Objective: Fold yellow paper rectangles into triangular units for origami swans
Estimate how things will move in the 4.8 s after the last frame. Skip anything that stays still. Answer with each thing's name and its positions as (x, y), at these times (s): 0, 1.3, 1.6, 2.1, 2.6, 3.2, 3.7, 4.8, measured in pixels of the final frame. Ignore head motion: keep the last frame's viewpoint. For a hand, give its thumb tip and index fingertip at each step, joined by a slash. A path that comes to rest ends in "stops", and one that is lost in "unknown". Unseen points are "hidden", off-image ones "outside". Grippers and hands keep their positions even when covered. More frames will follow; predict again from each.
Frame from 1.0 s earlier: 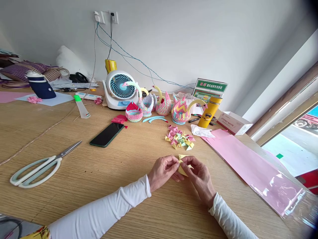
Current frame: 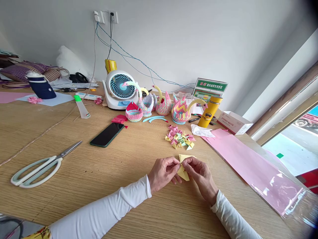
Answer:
left hand: (183, 166)/(183, 169) (183, 164)/(182, 168) (182, 162)/(181, 166) (180, 160)/(180, 164) (180, 157)/(180, 161) (179, 156)/(181, 164) (183, 160)/(181, 166) (182, 161)/(176, 161)
right hand: (184, 163)/(183, 167) (184, 165)/(181, 166) (183, 165)/(178, 164) (183, 166)/(178, 163) (186, 163)/(186, 157) (185, 162)/(187, 155) (184, 163)/(185, 157) (184, 162)/(184, 161)

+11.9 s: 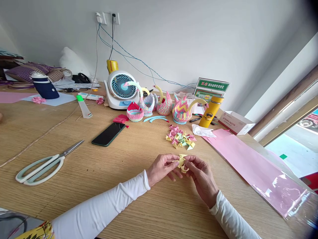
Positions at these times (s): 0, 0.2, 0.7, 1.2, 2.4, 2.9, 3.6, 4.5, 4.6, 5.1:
left hand: (182, 163)/(183, 161) (182, 162)/(183, 162) (183, 164)/(181, 162) (182, 164)/(180, 164) (182, 163)/(180, 167) stops

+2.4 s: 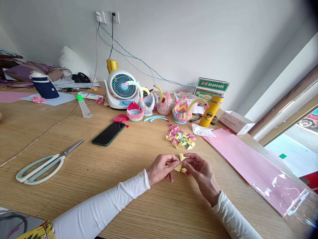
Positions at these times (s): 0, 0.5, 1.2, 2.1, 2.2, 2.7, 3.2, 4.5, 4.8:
right hand: (184, 162)/(185, 157) (186, 161)/(188, 158) (185, 162)/(186, 160) (184, 161)/(186, 162) (184, 161)/(186, 163) (184, 162)/(184, 161) (183, 162)/(183, 159) (183, 162)/(182, 163) (181, 164)/(180, 163)

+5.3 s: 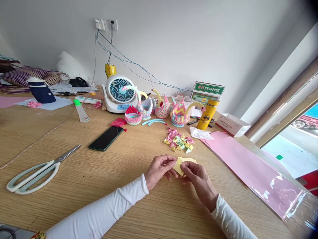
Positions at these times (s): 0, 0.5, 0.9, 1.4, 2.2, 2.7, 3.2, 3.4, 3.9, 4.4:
left hand: (179, 162)/(178, 163) (179, 162)/(178, 163) (180, 162)/(178, 164) (180, 163)/(177, 166) (181, 163)/(177, 167) (181, 165)/(177, 167) (180, 167)/(178, 168) (178, 166)/(177, 167) (177, 168)/(178, 170) (180, 168)/(183, 169)

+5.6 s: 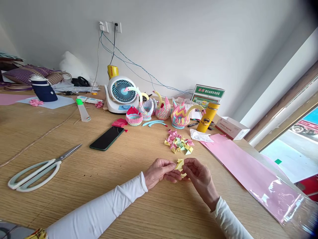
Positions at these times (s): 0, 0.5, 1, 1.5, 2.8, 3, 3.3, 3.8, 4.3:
left hand: (180, 166)/(181, 170) (182, 174)/(182, 178) (183, 172)/(182, 174) (179, 166)/(174, 165) (180, 167)/(183, 167) (180, 167)/(183, 168) (178, 163)/(179, 166) (180, 165)/(178, 167) (180, 165)/(179, 169)
right hand: (184, 166)/(184, 164) (183, 167)/(181, 167) (183, 166)/(181, 166) (181, 166)/(180, 166) (181, 170)/(175, 161) stops

